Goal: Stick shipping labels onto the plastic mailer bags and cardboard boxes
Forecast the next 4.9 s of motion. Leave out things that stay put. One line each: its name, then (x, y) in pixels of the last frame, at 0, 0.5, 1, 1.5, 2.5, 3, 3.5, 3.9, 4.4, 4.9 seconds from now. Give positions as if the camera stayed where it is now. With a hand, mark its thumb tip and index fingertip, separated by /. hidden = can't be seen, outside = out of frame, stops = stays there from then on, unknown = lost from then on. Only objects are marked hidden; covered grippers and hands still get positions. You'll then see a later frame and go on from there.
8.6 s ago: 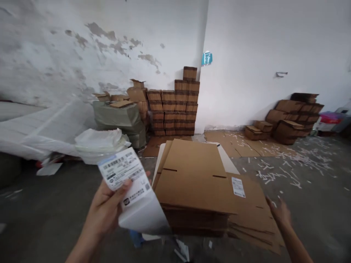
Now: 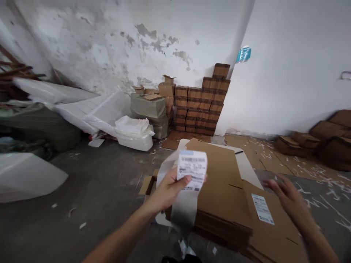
strip of shipping labels: (189, 183) (173, 182) (182, 189) (193, 187) hidden hidden (184, 180) (187, 181) (187, 183) (185, 181)
flattened cardboard box: (217, 183) (217, 183) (222, 181) (302, 242) stops
flattened cardboard box: hidden hidden hidden (219, 186) (219, 186) (240, 188) (229, 175) (220, 169) stops
white shipping label: (192, 169) (180, 176) (213, 163) (213, 163) hidden hidden hidden hidden hidden hidden
white shipping label: hidden hidden hidden (194, 175) (212, 164) (230, 167) (225, 155) (216, 151) (216, 152) (212, 154)
left hand: (195, 177)/(199, 172) (163, 162)/(169, 161) (185, 180)/(189, 179) (198, 174)/(201, 165) unknown
right hand: (268, 188)/(266, 175) (203, 174)/(201, 180) (224, 173)/(230, 168) (295, 199)/(296, 194) (210, 160)/(214, 152) (255, 182)/(249, 180) (253, 171)/(249, 168) (246, 172)/(246, 164) (247, 175)/(243, 170) (240, 198)/(250, 175)

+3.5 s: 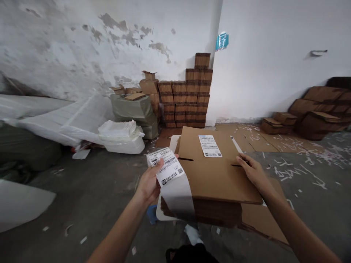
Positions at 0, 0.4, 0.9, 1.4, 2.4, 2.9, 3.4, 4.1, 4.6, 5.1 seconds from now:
strip of shipping labels: (171, 178) (176, 178) (176, 180) (175, 178) (176, 182) (155, 182) (175, 187) (155, 187) (172, 192) (185, 188)
flattened cardboard box: (215, 164) (206, 160) (206, 159) (205, 161) (212, 153) (226, 175) (261, 226) (261, 226) (261, 226) hidden
flattened cardboard box: hidden hidden hidden hidden (202, 167) (202, 167) (202, 167) (202, 167) (240, 173) (271, 196)
white shipping label: (210, 146) (201, 144) (201, 145) (197, 147) (206, 142) (225, 156) (267, 186) hidden hidden hidden
white shipping label: hidden hidden hidden hidden hidden (151, 174) (173, 182) (197, 141) (227, 155) (259, 182)
left hand: (166, 159)/(174, 157) (166, 164)/(171, 158) (167, 167)/(170, 165) (166, 167)/(170, 164) (170, 170)/(172, 170) (157, 168)/(158, 167) (180, 196)/(177, 184) (144, 174)/(151, 170) (172, 180)/(171, 173) (190, 180)/(190, 172)
right hand: (237, 156)/(234, 154) (231, 158)/(231, 151) (232, 161)/(229, 157) (227, 184)/(235, 161) (247, 161)/(241, 174) unknown

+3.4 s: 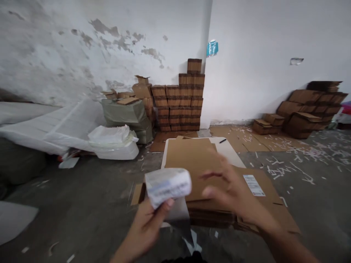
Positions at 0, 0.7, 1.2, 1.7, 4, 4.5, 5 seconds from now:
strip of shipping labels: (169, 191) (149, 194) (166, 197) (179, 192) (173, 194) (169, 198) (175, 199)
flattened cardboard box: (195, 167) (195, 167) (233, 175) (259, 193) stops
flattened cardboard box: hidden hidden (181, 176) (181, 176) (212, 167) (210, 168) (207, 165)
white shipping label: (167, 186) (190, 145) (220, 157) (251, 181) stops
white shipping label: hidden hidden hidden (172, 177) (207, 156) (203, 156) (201, 155)
left hand: (174, 200)/(171, 189) (138, 181)/(145, 176) (166, 185)/(165, 178) (183, 183)/(183, 176) (172, 181)/(173, 180) (168, 183)/(169, 183) (175, 191)/(176, 185)
right hand: (214, 179)/(215, 157) (189, 135)/(191, 139) (248, 171)/(251, 174) (187, 177)/(185, 171) (233, 189)/(237, 175) (236, 199)/(240, 187) (237, 193)/(240, 184)

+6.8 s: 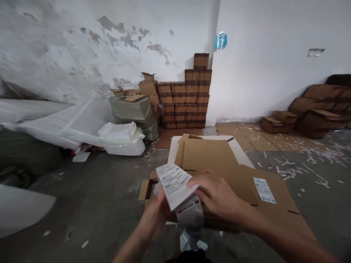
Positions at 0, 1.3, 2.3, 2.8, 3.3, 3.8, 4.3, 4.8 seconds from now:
strip of shipping labels: (185, 203) (188, 186) (172, 191) (176, 183) (179, 184) (177, 190) (182, 189) (182, 184)
flattened cardboard box: hidden (210, 179) (210, 179) (226, 170) (270, 203) (270, 203) (270, 203) hidden
flattened cardboard box: hidden hidden hidden hidden (214, 184) (214, 184) (222, 182) (269, 204)
white shipping label: (175, 184) (259, 186) (259, 186) hidden hidden hidden hidden hidden
white shipping label: hidden (189, 172) (201, 162) (219, 154) (262, 195) (262, 195) hidden hidden
white shipping label: hidden hidden hidden hidden (178, 172) (176, 180) (213, 162) (258, 185)
left hand: (176, 185)/(188, 186) (196, 181)/(199, 178) (169, 179)/(169, 176) (175, 167)/(183, 168) (185, 178)/(188, 171) (162, 172)/(170, 166) (184, 180)/(184, 179) (183, 177)/(181, 164)
right hand: (190, 189)/(181, 190) (235, 170)/(232, 159) (202, 165)/(206, 154) (244, 162)/(242, 158) (251, 164)/(252, 157) (199, 168)/(197, 173) (221, 170)/(225, 162) (260, 169)/(258, 160)

